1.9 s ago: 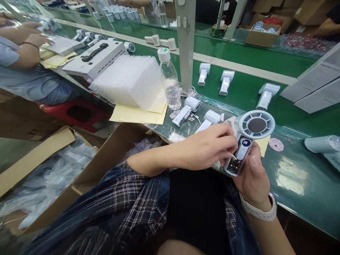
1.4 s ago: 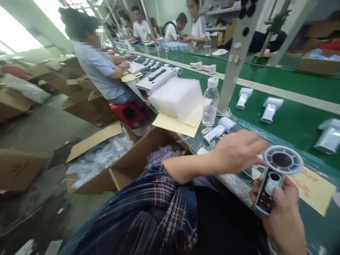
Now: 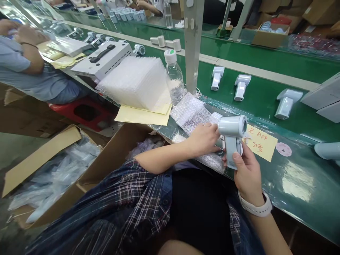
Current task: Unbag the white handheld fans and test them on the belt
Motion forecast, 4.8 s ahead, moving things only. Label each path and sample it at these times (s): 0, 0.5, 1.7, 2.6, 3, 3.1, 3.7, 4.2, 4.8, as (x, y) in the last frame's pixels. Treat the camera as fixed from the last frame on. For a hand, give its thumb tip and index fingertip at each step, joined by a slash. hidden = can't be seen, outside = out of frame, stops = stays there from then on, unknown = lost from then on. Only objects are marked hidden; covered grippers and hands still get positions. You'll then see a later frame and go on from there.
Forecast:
white handheld fan: (233, 137) (228, 135) (220, 145) hidden hidden hidden hidden hidden hidden
white handheld fan: (286, 103) (286, 103) (286, 103) (284, 91) (252, 91) (236, 101) (234, 100) (234, 101) (226, 98)
white handheld fan: (242, 86) (242, 86) (242, 86) (242, 86) (270, 67) (260, 72) (266, 82) (254, 71) (246, 76)
clear bubble wrap bag: (192, 115) (190, 114) (184, 107) hidden hidden hidden hidden hidden hidden
white charging cable: (233, 152) (233, 152) (233, 152) (233, 152) (233, 152) (233, 152) (220, 160) (213, 152) (216, 152)
left hand: (219, 144)/(217, 133) (213, 130)/(214, 126) (218, 123)/(231, 101) (229, 119)/(229, 118) (239, 97)/(246, 99) (232, 92)/(247, 98) (226, 82)/(243, 108) (218, 90)/(239, 116) (209, 85)/(233, 113)
right hand: (234, 150)/(234, 141) (223, 153)/(230, 140) (210, 160)/(207, 141) (258, 93)/(263, 93) (253, 104)/(257, 104) (240, 125)/(247, 109) (231, 147)/(231, 147) (232, 141)/(230, 152) (234, 142)/(229, 148)

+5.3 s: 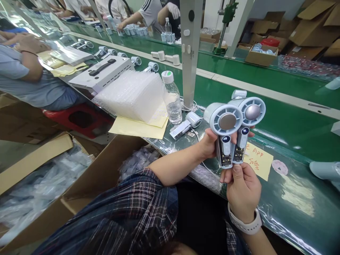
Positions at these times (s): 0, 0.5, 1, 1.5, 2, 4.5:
white handheld fan: (224, 132) (222, 130) (224, 131) (229, 131) (239, 136) (240, 140)
white handheld fan: (246, 126) (243, 126) (243, 128) (234, 139) hidden (242, 119)
white charging cable: (209, 169) (214, 175) (219, 178) (224, 173) (220, 171) (224, 174)
left hand: (206, 129)/(230, 144) (205, 121)/(228, 138) (208, 124)/(231, 139) (225, 127)/(238, 142) (241, 140)/(247, 147) (248, 152)/(246, 149)
right hand: (235, 162)/(230, 172) (233, 162)/(229, 168) (234, 164)/(230, 171) (243, 155)/(252, 152) (241, 151)/(251, 152) (241, 157)/(245, 161)

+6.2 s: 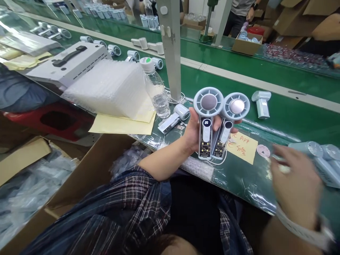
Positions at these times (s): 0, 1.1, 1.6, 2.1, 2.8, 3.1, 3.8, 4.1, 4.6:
white handheld fan: (207, 119) (220, 130) (199, 115) (239, 147) (209, 147) (211, 145) (213, 146) (203, 139) (206, 139)
white handheld fan: (230, 122) (236, 136) (221, 118) (242, 120) (256, 165) (251, 160) (245, 162) (243, 162) (243, 158)
white handheld fan: (261, 103) (261, 103) (268, 100) (214, 122) stops
white wiping cloth: hidden (270, 114) hidden hidden hidden hidden hidden (212, 156) (212, 156)
left hand: (189, 100)/(214, 127) (201, 119)/(219, 145) (180, 103)/(207, 126) (219, 168)/(228, 147) (209, 175)/(210, 151) (213, 171)/(210, 152) (213, 171)/(213, 148) (208, 155)/(204, 144) (210, 157)/(206, 142)
right hand: (267, 155)/(263, 148) (264, 110)/(247, 116) (254, 101)/(261, 108) (238, 148)/(228, 135) (236, 179)/(238, 166) (233, 175)/(233, 162) (231, 177)/(230, 164) (236, 169)/(231, 160) (238, 168)/(231, 158)

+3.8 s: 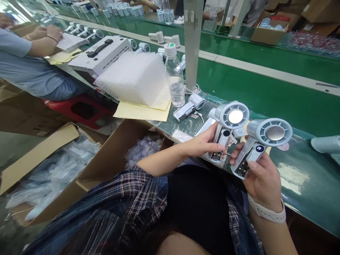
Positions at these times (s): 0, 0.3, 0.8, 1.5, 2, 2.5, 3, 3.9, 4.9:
white handheld fan: (228, 128) (218, 122) (222, 123) (226, 131) (239, 133) (233, 137) (240, 138) (229, 164) (181, 92)
white handheld fan: (262, 144) (259, 146) (259, 142) (256, 145) (269, 143) (270, 154) (275, 153) (272, 181) (274, 138)
left hand: (228, 150)/(227, 132) (224, 135)/(219, 129) (226, 137)/(221, 127) (226, 133)/(219, 129) (235, 153)/(234, 135) (232, 143)/(235, 134) (234, 150)/(228, 136) (234, 159)/(243, 155) (199, 111)/(209, 96)
right hand: (246, 157)/(245, 147) (251, 152)/(245, 145) (254, 151)/(245, 143) (270, 145)/(246, 141) (275, 151)/(260, 146) (283, 153)/(263, 147) (284, 157)/(277, 142) (241, 175)/(258, 155) unknown

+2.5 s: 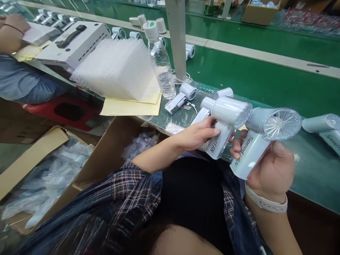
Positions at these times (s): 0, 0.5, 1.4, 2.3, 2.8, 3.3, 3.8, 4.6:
white handheld fan: (225, 125) (232, 125) (223, 152) (164, 77) hidden hidden hidden hidden
white handheld fan: (261, 137) (267, 137) (264, 165) (266, 123) (266, 111) (289, 120) stops
white handheld fan: (224, 94) (224, 94) (224, 94) (224, 94) (224, 94) (225, 102) (218, 110) (207, 97)
white handheld fan: (204, 110) (204, 110) (204, 110) (204, 110) (217, 104) (197, 99) (204, 107) (191, 102)
white charging cable: (222, 142) (222, 142) (222, 142) (222, 142) (222, 142) (222, 142) (216, 145) (205, 149)
left hand: (224, 130)/(228, 122) (226, 137)/(220, 124) (227, 147)/(236, 142) (184, 97)/(196, 82) (231, 120)/(224, 96) (203, 111)/(199, 100) (196, 97)/(213, 106) (173, 99)/(202, 109)
right hand: (274, 136)/(255, 132) (276, 140)/(269, 126) (234, 162)/(251, 140) unknown

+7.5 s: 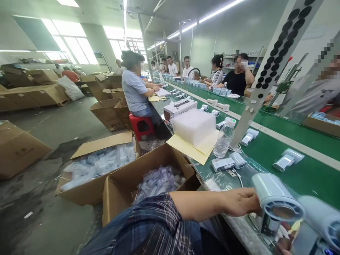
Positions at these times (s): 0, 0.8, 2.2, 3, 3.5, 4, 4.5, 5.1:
white handheld fan: hidden (318, 242) (317, 237) (314, 237) (326, 253) outside outside outside
white handheld fan: hidden (267, 197) (271, 197) (271, 197) (285, 211) (276, 213) (285, 213) (291, 219)

